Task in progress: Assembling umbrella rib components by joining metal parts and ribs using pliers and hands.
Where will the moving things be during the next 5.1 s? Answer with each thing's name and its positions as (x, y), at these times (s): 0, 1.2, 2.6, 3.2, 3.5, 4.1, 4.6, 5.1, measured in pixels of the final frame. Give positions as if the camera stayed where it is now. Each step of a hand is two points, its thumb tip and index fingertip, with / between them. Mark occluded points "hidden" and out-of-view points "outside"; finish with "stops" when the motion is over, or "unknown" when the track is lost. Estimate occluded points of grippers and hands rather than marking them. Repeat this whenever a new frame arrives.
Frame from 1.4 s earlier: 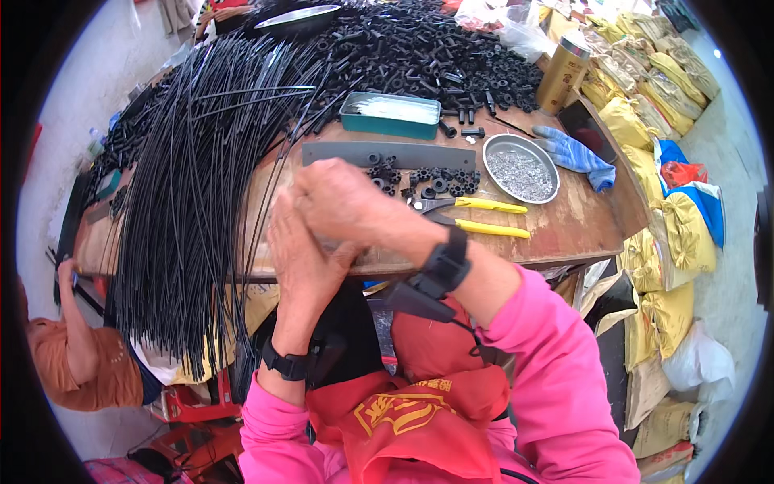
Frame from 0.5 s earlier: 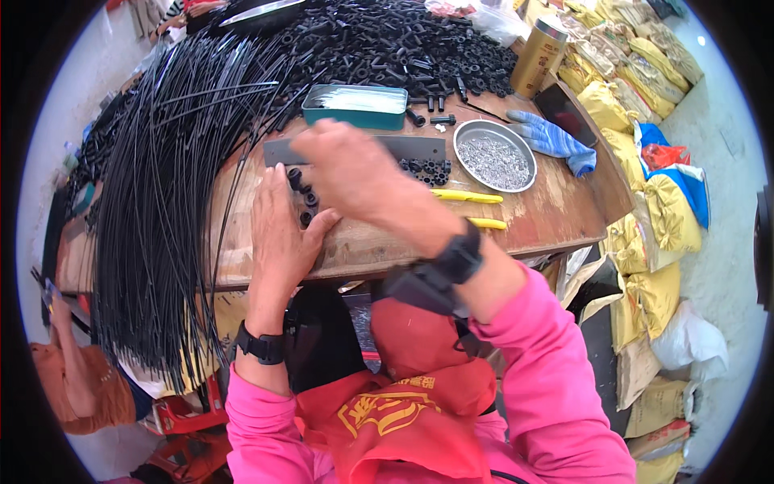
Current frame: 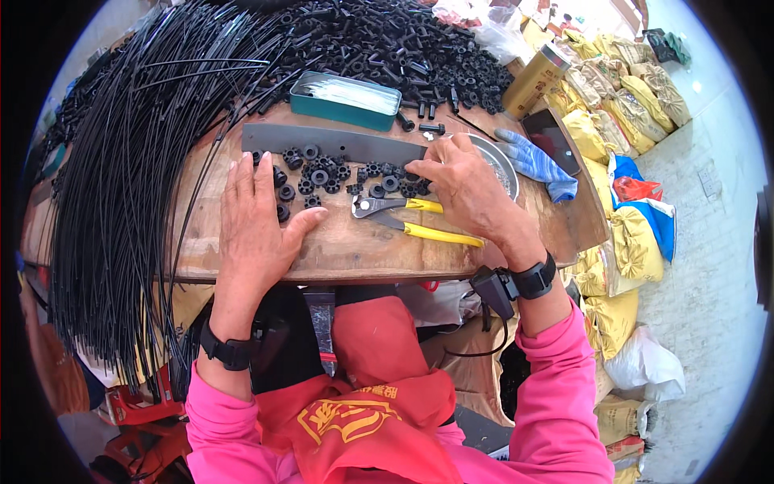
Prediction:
right hand: (435, 186)/(418, 171) (402, 184)/(409, 163) (358, 185)/(374, 159) (363, 177)/(347, 149) (378, 177)/(374, 156) (351, 191)/(353, 164) (332, 183)/(328, 152) (318, 184)/(329, 162)

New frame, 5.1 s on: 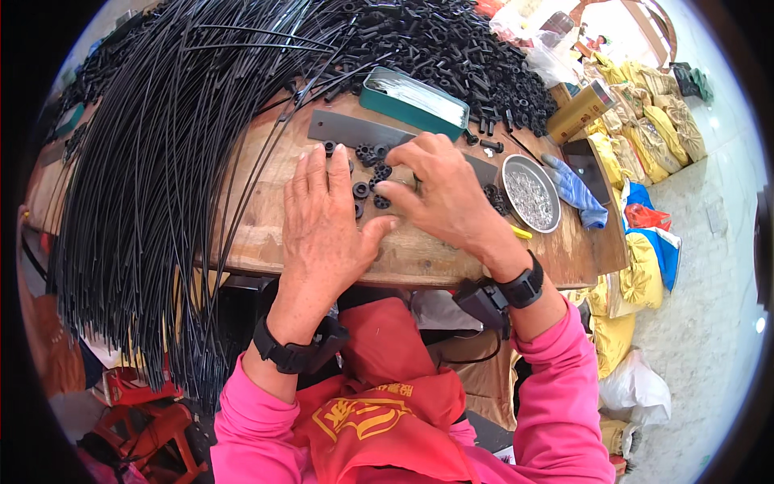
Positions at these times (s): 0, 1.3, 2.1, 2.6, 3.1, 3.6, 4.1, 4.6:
left hand: (378, 216)/(338, 147) (316, 196)/(287, 140) unknown
right hand: (388, 186)/(399, 165) (389, 180)/(395, 147) (372, 182)/(356, 152) (386, 186)/(378, 158) (368, 203)/(364, 182) (301, 176)/(302, 163) (432, 171)/(437, 157) (494, 178)/(494, 173)

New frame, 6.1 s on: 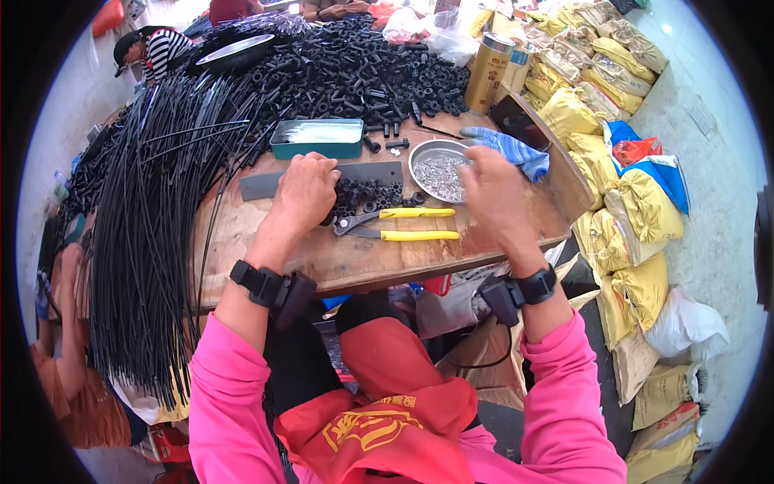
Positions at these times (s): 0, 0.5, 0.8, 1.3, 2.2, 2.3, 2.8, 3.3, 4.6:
bundle of black umbrella ribs: hidden hidden hidden hidden hidden hidden (215, 218) (216, 214) (203, 97)
left hand: (333, 173)/(332, 164) (343, 175)/(341, 170) (354, 186)/(348, 164) (263, 328)/(270, 318) (141, 220)/(155, 217) (167, 175)/(173, 177) (198, 185)/(202, 188) (190, 209)/(193, 184) (178, 201)/(167, 192)
right hand: (460, 170)/(466, 158) (479, 177)/(488, 176) (488, 177)/(496, 179) (241, 225)/(261, 240) (204, 190)/(211, 192) (196, 189)/(202, 194) (212, 184)/(212, 190) (203, 183)/(211, 188) (184, 69)/(181, 85)

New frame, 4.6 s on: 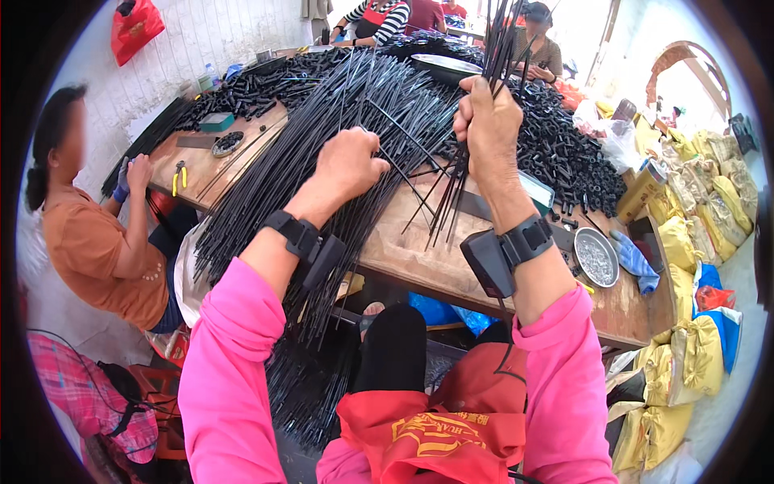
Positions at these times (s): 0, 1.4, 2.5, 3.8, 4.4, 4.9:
bundle of black umbrella ribs: (481, 109) (484, 342) (486, 354) (489, 334) (479, 327) (510, 319)
left hand: (384, 166)/(373, 153) (489, 352)/(492, 358) (483, 353)/(491, 347) (488, 316)/(498, 322) (486, 307)/(492, 322) (464, 317)/(460, 314)
right hand: (479, 76)/(461, 84) (495, 364)/(487, 372) (485, 383)/(490, 379) (499, 350)/(481, 346) (486, 334)/(465, 335) (511, 331)/(489, 335)

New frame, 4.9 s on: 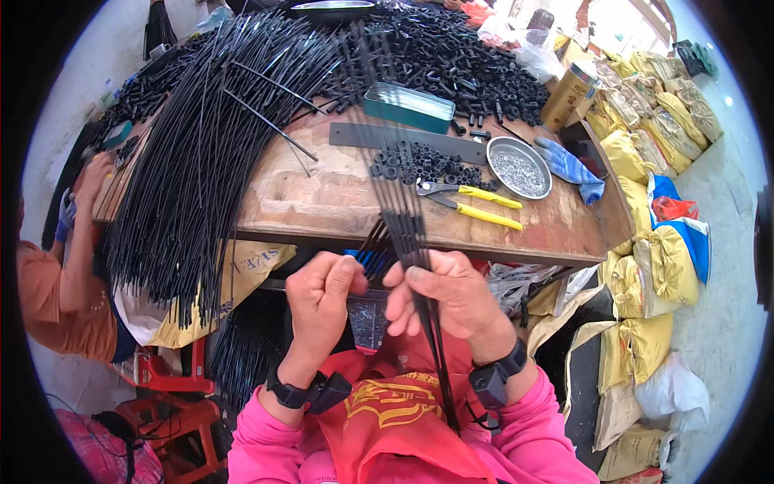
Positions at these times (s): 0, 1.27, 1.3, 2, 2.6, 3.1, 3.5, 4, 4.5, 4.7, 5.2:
bundle of black umbrella ribs: (415, 257) (503, 211) (511, 211) (336, 211) (331, 194) (343, 199) (338, 184) (337, 172) (344, 168) (336, 175) (345, 174)
thin silver wire: hidden hidden hidden hidden hidden hidden hidden hidden hidden (420, 50) (403, 98)
left hand: (361, 264)/(358, 261) (441, 295)/(444, 288) (444, 288)/(448, 279) (250, 67)/(320, 71) (292, 81)/(331, 73) (335, 103)/(360, 87) (330, 95)/(340, 77) (341, 106)/(346, 95) (356, 91)/(366, 76) (352, 97)/(360, 72) (361, 102)/(372, 78)
right hand: (412, 271)/(390, 281) (497, 240)/(463, 239) (510, 236)/(473, 233) (327, 258)/(317, 255) (341, 266)/(334, 264) (346, 270)/(347, 271) (417, 188)/(423, 193) (424, 99)/(420, 97) (434, 73)/(434, 76) (437, 65)/(432, 69) (434, 112)/(418, 99)

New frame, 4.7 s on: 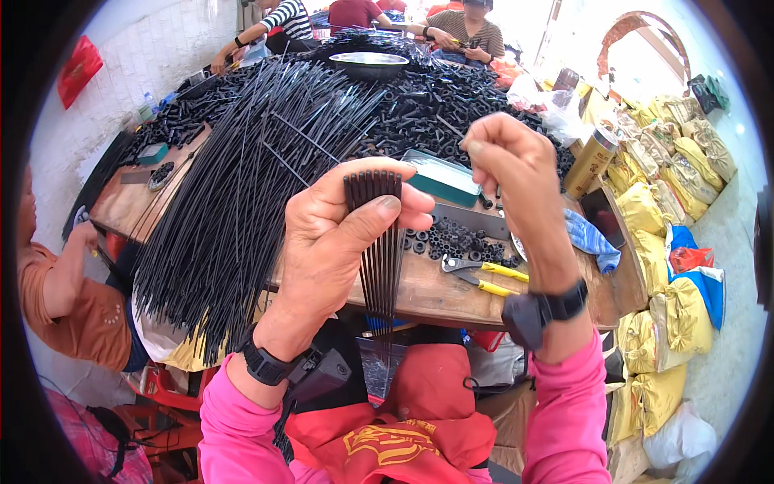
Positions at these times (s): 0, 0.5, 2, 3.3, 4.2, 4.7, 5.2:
bundle of black umbrella ribs: (380, 266) (388, 266) (400, 279) (406, 275) (399, 273) (388, 277) (399, 309)
thin silver wire: (460, 133) (444, 195) (460, 207) (441, 207) (397, 169) (483, 366) (495, 450)
left hand: (399, 196)/(406, 165) (408, 201)/(418, 174) (424, 225)/(441, 187) (411, 217)/(441, 187) (395, 316)/(405, 291) (397, 328)/(404, 316) (395, 332)/(408, 321)
right hand: (475, 150)/(470, 153) (471, 209)/(458, 198) (478, 215)/(481, 193) (471, 201)/(478, 179) (415, 194)/(418, 181) (456, 160)/(459, 174) (462, 168)/(464, 168)

